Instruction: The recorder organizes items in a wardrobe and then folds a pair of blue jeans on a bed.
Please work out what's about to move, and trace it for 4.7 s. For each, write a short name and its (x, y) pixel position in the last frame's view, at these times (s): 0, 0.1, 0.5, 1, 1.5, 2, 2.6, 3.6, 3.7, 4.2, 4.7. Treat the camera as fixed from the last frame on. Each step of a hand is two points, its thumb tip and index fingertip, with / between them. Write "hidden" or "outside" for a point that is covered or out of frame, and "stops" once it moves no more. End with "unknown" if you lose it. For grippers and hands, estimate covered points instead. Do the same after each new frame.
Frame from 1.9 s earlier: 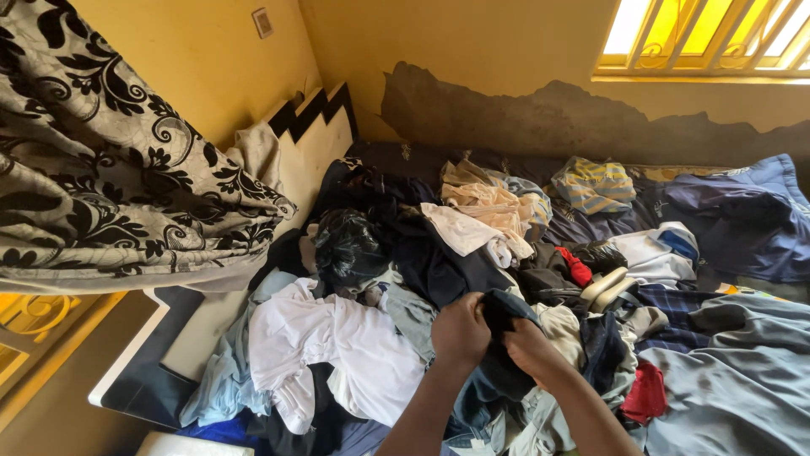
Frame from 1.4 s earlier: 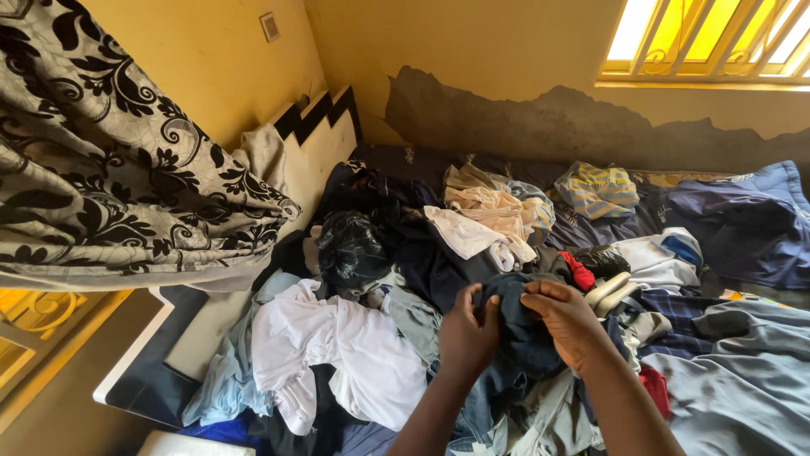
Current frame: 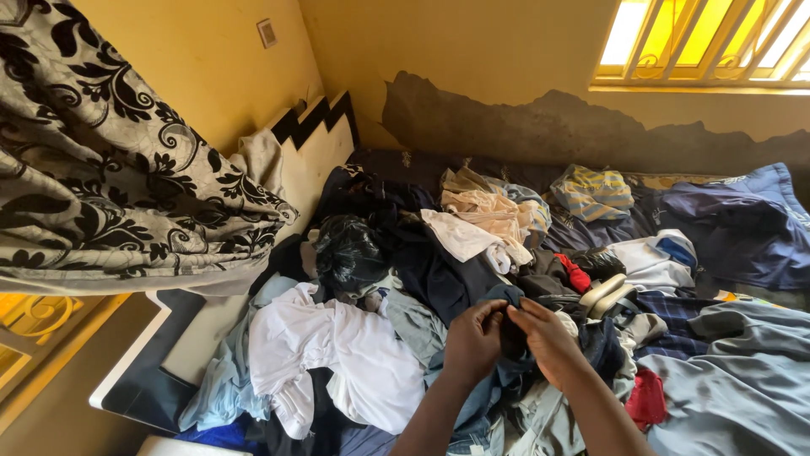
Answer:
dark blue jeans: (504, 367) (503, 365) (507, 368) (508, 371) (494, 359) (495, 364) (494, 371) (489, 371) (487, 370) (492, 375) (495, 368)
left hand: (497, 314)/(503, 303) (494, 307)/(499, 297) (500, 313)/(503, 306) (506, 318)/(510, 313) (474, 309)/(476, 302) (507, 307)/(488, 295) (492, 302)/(485, 294) (488, 312)/(492, 302) (491, 311)/(491, 301) (512, 313)/(495, 310) (498, 322)/(496, 312)
right hand: (514, 308)/(509, 302) (527, 309)/(520, 297) (514, 325)/(510, 312) (509, 338)/(499, 341) (509, 302)/(505, 301) (523, 290)/(517, 286) (512, 336)/(516, 318) (501, 332)/(495, 330) (497, 330)/(494, 331) (506, 322)/(501, 317) (520, 298)/(525, 304)

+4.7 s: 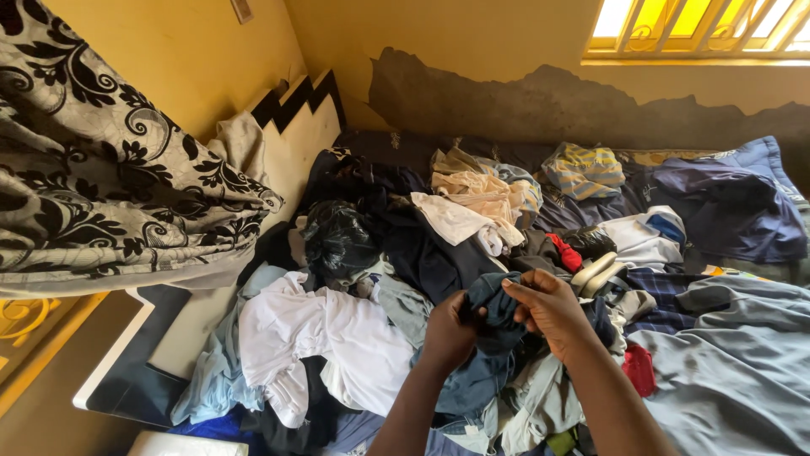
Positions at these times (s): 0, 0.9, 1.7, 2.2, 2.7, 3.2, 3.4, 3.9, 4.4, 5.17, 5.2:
left hand: (486, 309)/(483, 298) (463, 296)/(467, 292) (438, 293)/(446, 285) (462, 303)/(460, 282) (468, 296)/(468, 291) (469, 295)/(474, 285) (473, 289)/(477, 286) (492, 300)/(484, 288) (465, 287)/(472, 272) (493, 300)/(485, 265) (498, 307)/(487, 264)
right hand: (507, 283)/(513, 289) (487, 307)/(488, 276) (481, 317)/(476, 299) (493, 302)/(492, 308) (507, 291)/(502, 283) (524, 287)/(523, 270) (529, 285)/(528, 268) (510, 282)/(510, 275) (519, 283)/(517, 270) (522, 279)/(517, 249) (522, 279)/(517, 247)

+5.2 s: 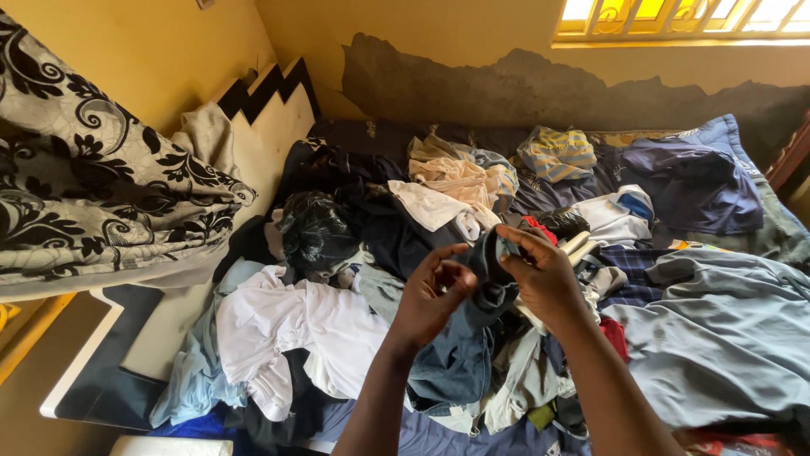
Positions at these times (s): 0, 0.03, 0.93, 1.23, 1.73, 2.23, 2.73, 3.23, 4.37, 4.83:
dark blue jeans: (461, 339) (461, 339) (461, 339) (459, 334) (466, 334) (495, 319) (475, 354) (466, 345) (460, 335) (463, 323)
left hand: (474, 284)/(465, 249) (479, 290)/(467, 248) (466, 249)/(466, 245) (465, 244)/(459, 237) (482, 282)/(473, 273) (474, 341)/(470, 321) (455, 382)/(449, 370) (416, 342)/(420, 327) (458, 293)/(447, 307) (428, 317)/(397, 293)
right hand: (502, 261)/(496, 231) (502, 261)/(496, 229) (478, 294)/(489, 241) (495, 279)/(492, 257) (495, 266)/(493, 258) (555, 244)/(554, 231) (502, 319)/(492, 301) (488, 325)/(486, 306) (469, 346)/(478, 290) (497, 292)/(490, 288)

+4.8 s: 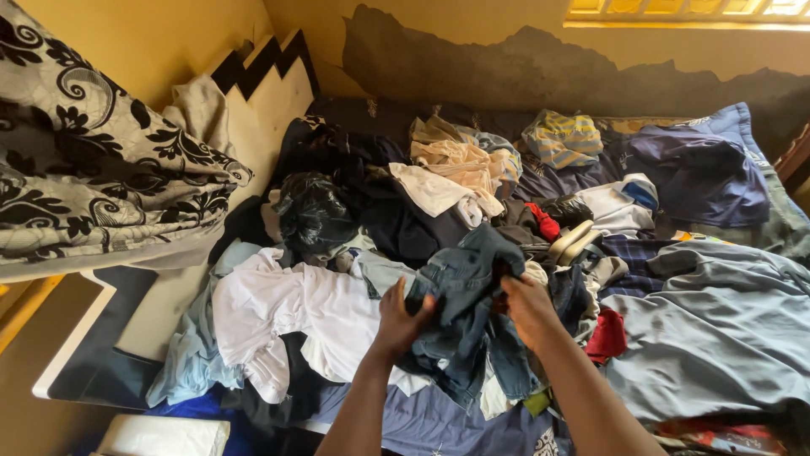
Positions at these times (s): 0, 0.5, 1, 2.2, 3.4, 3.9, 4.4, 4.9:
dark blue jeans: (466, 310) (466, 305) (461, 329) (490, 342) (530, 341) (520, 328) (509, 331) (472, 317)
left hand: (431, 303)/(401, 279) (414, 289)/(417, 287) (456, 281)/(459, 269) (518, 298)/(501, 295) (536, 318)/(534, 301) (498, 301)/(501, 276) (513, 303)/(519, 296) (450, 276)/(449, 260)
right hand: (501, 281)/(494, 276) (518, 272)/(513, 275) (471, 331)/(458, 305) (517, 297)/(494, 296) (525, 291)/(514, 283) (509, 288)/(496, 279) (476, 301)/(477, 285) (480, 281)/(465, 291)

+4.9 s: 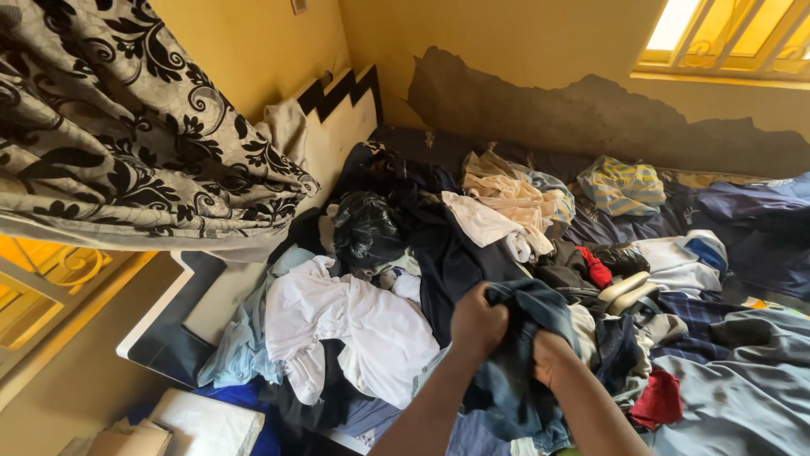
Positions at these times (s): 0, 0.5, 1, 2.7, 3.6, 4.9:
dark blue jeans: (516, 355) (505, 341) (499, 367) (494, 374) (494, 373) (483, 364)
left hand: (499, 308)/(499, 292) (448, 292)/(435, 292) (485, 278)/(474, 273) (518, 305)/(519, 315) (504, 309)/(504, 315) (465, 279)/(473, 289)
right hand: (526, 320)/(509, 329) (540, 286)/(541, 277) (507, 302)/(503, 270) (502, 358)/(492, 361) (499, 370)/(492, 374) (503, 344)/(503, 338)

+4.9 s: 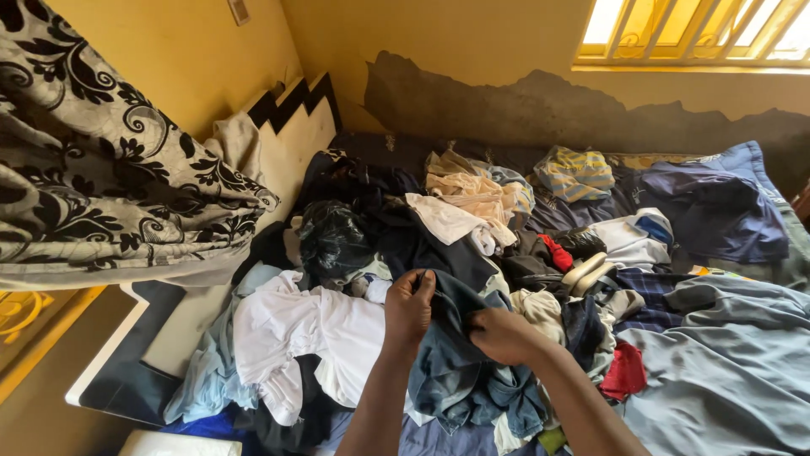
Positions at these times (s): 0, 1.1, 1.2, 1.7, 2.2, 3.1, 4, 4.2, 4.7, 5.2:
dark blue jeans: (458, 355) (459, 367) (463, 363) (460, 346) (451, 340) (470, 337) (465, 350) (464, 348) (468, 349) (474, 347)
left hand: (434, 274)/(443, 282) (466, 292)/(471, 299) (463, 291)/(469, 298) (435, 269)/(436, 273) (428, 265)/(433, 293) (459, 289)/(445, 289) (444, 284)/(444, 276) (442, 291)/(443, 276) (464, 298)/(452, 285) (458, 292)/(458, 280)
right hand: (476, 333)/(476, 327) (472, 328)/(467, 328) (475, 324)/(471, 324) (482, 281)/(474, 262) (494, 299)/(490, 290) (488, 268)/(488, 262) (470, 289)/(468, 275) (471, 285)/(474, 282) (494, 274)/(489, 264) (500, 272)/(492, 263)

